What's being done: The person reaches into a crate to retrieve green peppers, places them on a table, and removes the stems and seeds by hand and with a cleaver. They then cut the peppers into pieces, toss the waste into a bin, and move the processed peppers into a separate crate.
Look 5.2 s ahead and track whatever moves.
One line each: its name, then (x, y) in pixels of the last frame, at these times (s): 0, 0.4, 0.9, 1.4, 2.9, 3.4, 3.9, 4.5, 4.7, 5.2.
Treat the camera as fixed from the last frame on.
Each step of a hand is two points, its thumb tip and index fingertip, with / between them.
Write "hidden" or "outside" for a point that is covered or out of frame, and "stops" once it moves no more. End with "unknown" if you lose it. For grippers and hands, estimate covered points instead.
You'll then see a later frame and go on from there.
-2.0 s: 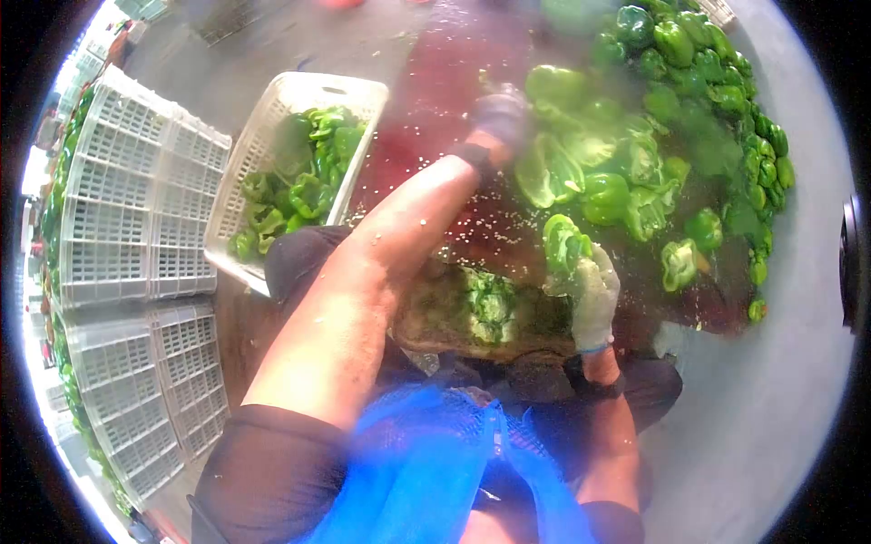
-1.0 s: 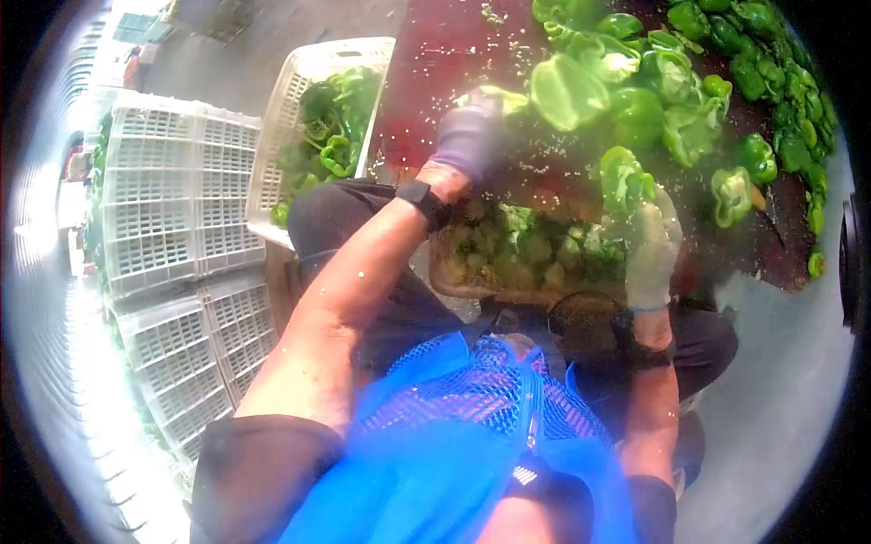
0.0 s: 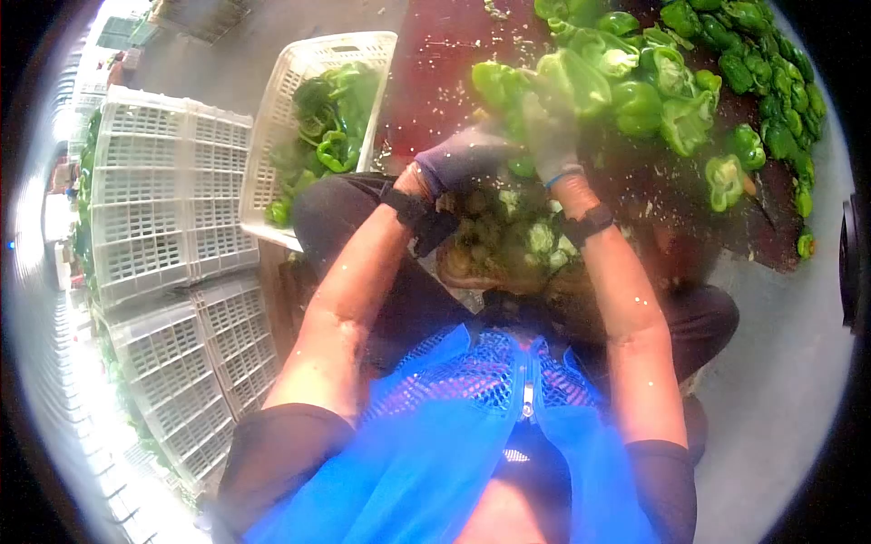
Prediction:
cut green pepper piece: (524, 129) (528, 128) (523, 127) (512, 129) (570, 155) (515, 84) (274, 87) hidden hidden hidden
lobed green pepper piece: (498, 84) (506, 85) (503, 88) (503, 93) (542, 75) (475, 56) (252, 85) hidden hidden hidden
left hand: (507, 166)/(519, 147) (524, 158)/(526, 147) (525, 148)/(517, 134) (511, 148)/(495, 129) (526, 164)/(547, 144) (446, 92)/(423, 57) (285, 134)/(278, 110) (248, 174)/(258, 160) (358, 92)/(378, 78) (571, 86)/(568, 84)
right hand: (524, 96)/(520, 77) (532, 99)/(532, 83) (528, 96)/(529, 84) (523, 102)/(528, 88) (605, 118)/(580, 109) (563, 124)/(553, 112) (303, 88)/(295, 55) (479, 31)/(460, 17) (617, 112)/(606, 105) (630, 156)/(619, 146)

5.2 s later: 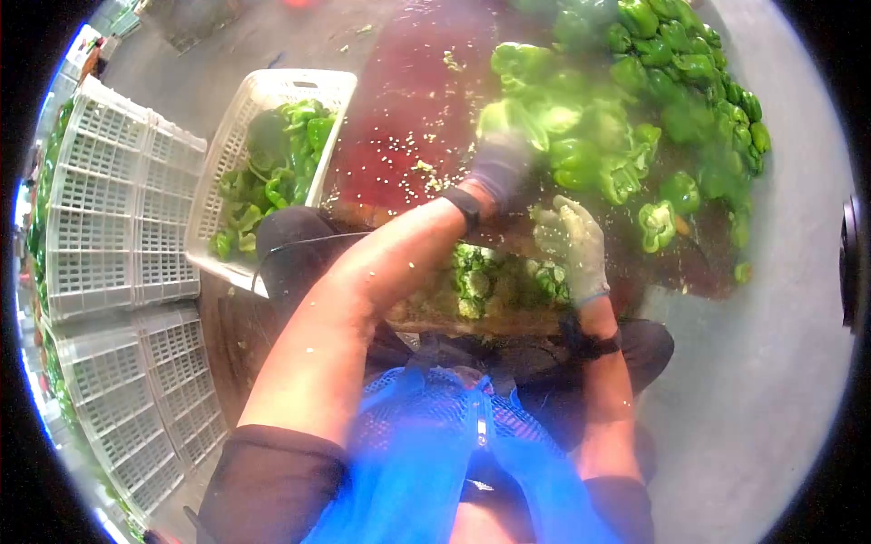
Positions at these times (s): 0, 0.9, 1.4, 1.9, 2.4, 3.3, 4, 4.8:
hollow green pepper half: (513, 124) (338, 88) hidden hidden hidden hidden hidden hidden
large green pepper half: (558, 117) (558, 117) (558, 117) (575, 111) (550, 154) (492, 187) (529, 206) (508, 257)
left hand: (516, 142)/(513, 140) (325, 86)/(329, 79) (470, 97)/(482, 98) (572, 138)/(563, 117) (551, 187)/(545, 169) (482, 198)/(492, 191) (471, 238)/(496, 233) (480, 235)/(493, 239)
right hand: (566, 208)/(556, 199) (572, 221)/(558, 210) (537, 188)/(530, 176) (581, 190)/(575, 181) (577, 173)/(565, 171) (507, 132)/(470, 150) (491, 140)/(465, 152) (549, 273)/(530, 244)

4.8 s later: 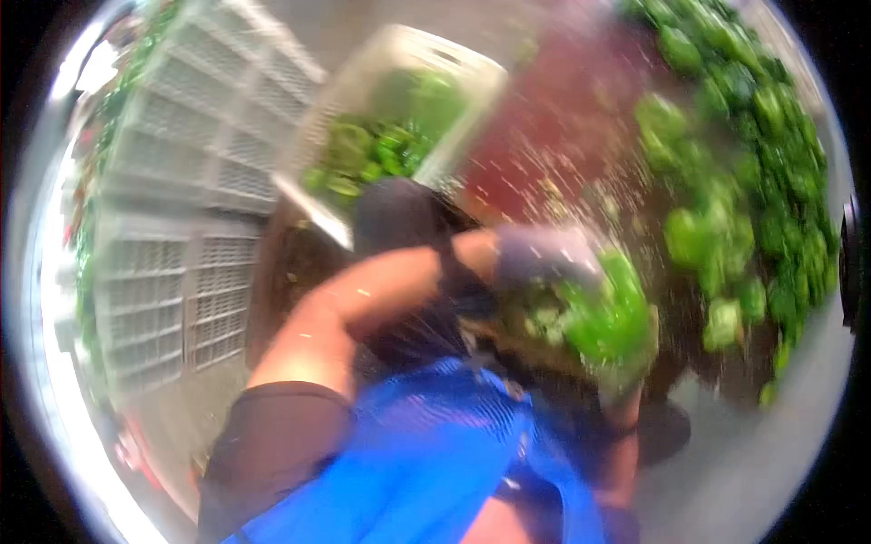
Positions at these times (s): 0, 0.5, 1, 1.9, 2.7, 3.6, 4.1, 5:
large green pepper half: (608, 313) (646, 299) (688, 217) (420, 117) hidden hidden hidden hidden
green pepper top with seed core: hidden (596, 217) (594, 194) (579, 196) (597, 247) (623, 243) (613, 245) (607, 220)
left hand: (598, 286)/(604, 293) (592, 225)/(606, 209) (586, 208)/(602, 181) (580, 212)/(581, 192) (587, 237)/(605, 212) (412, 64)/(424, 57) (599, 228)/(608, 222) (596, 214)/(601, 207)
right hand: (637, 342)/(629, 308) (683, 311)/(664, 288) (707, 244)/(704, 223) (526, 84)/(547, 71) (606, 224)/(592, 218) (644, 247)/(632, 228) (621, 240)/(633, 210) (602, 232)/(628, 218)

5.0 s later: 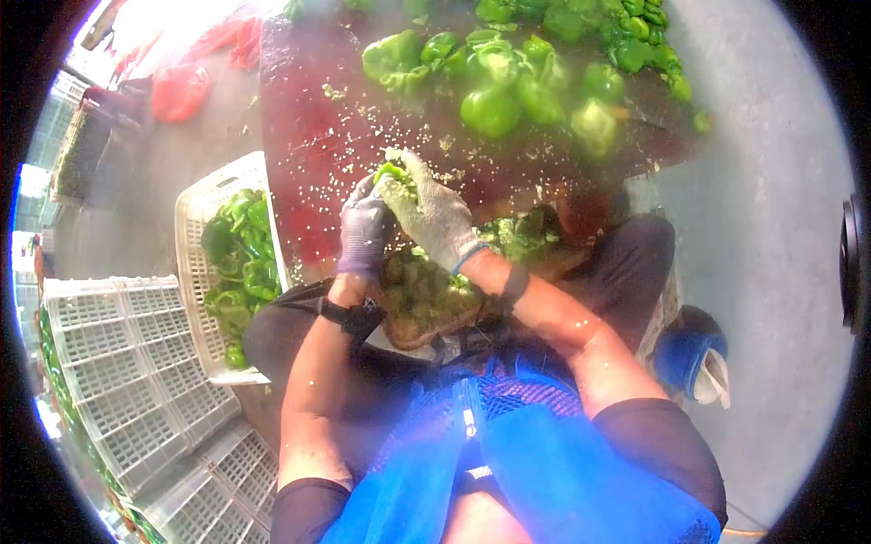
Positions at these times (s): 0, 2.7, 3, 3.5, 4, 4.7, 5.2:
green pepper top with seed core: (395, 177) (420, 211) hidden hidden hidden hidden hidden
brown crate of pepper scraps: (463, 279) (463, 279) (463, 279) (475, 266) (474, 268) (470, 274) (470, 274)
left hand: (384, 182)/(387, 171) (280, 226)/(274, 207) (169, 338)/(161, 314) (476, 303)/(484, 291) (477, 321)/(471, 316) (534, 241)/(532, 233) (535, 236)/(532, 231)
right hand: (393, 191)/(405, 157) (433, 235)/(420, 225) (497, 226)/(483, 195) (522, 255)/(527, 254) (521, 304)/(518, 294) (655, 148)/(653, 132) (662, 163)/(652, 151)

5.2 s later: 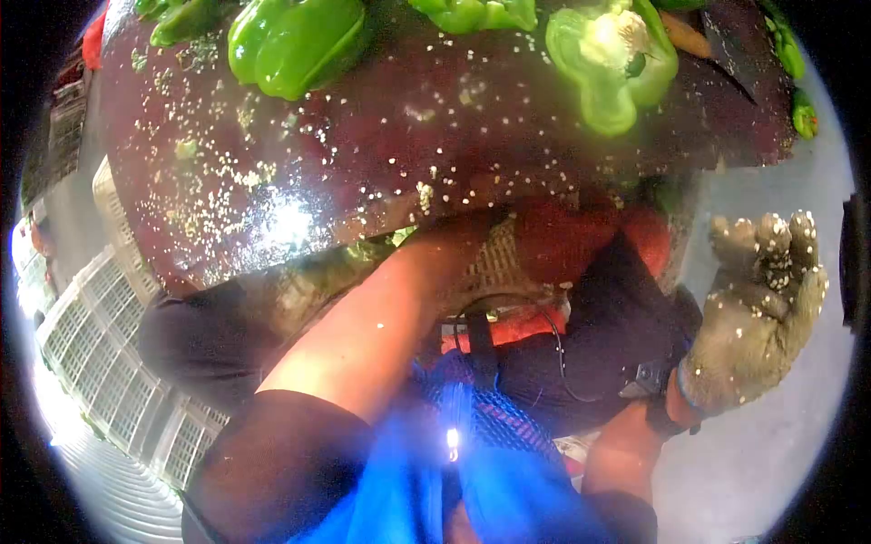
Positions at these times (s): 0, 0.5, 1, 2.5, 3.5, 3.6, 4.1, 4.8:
left hand: (522, 176)/(522, 164) (513, 181)/(516, 167) (497, 190)/(504, 170) (516, 153)/(520, 128) (472, 300)/(470, 291) (472, 298)/(470, 289) (499, 182)/(502, 161) (517, 172)/(517, 155)
right hand: (783, 293)/(785, 231) (795, 289)/(792, 224) (786, 261)/(773, 209) (778, 241)/(758, 216) (753, 217)/(752, 158) (753, 204)/(749, 148) (765, 261)/(759, 210) (719, 285)/(745, 239)

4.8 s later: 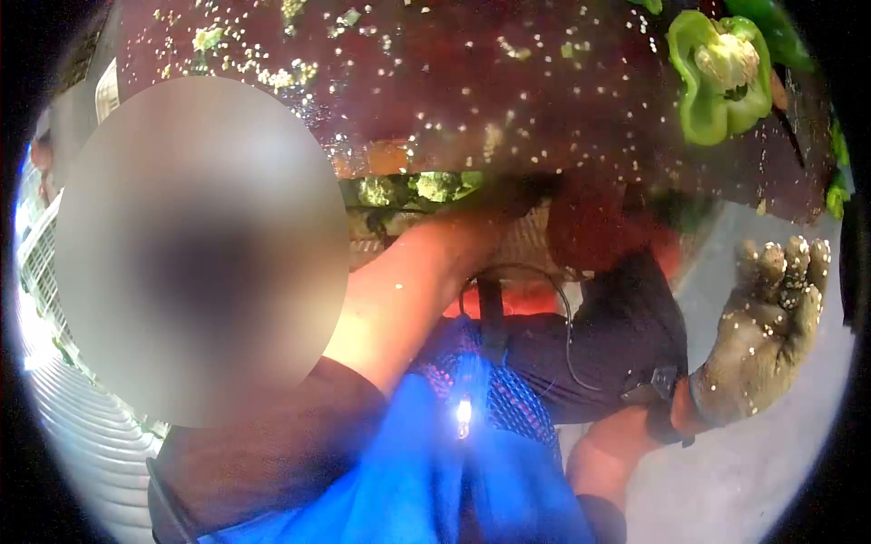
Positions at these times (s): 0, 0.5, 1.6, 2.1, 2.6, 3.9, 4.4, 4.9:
ragged pepper core scrap: hidden hidden (541, 388) (531, 382) (449, 426) (344, 396) hidden hidden
left hand: (560, 145)/(563, 129) (556, 149)/(560, 133) (490, 355)/(522, 366) (488, 383)/(514, 297) (410, 395)/(428, 357) (331, 413)/(352, 384) (61, 346)/(54, 316) unknown
right hand: (762, 319)/(788, 285) (768, 330)/(787, 285) (571, 406)/(552, 295) (520, 435)/(546, 336) (464, 480)/(423, 428) (408, 431)/(339, 379) (415, 383)/(396, 316) (542, 251)/(506, 188)

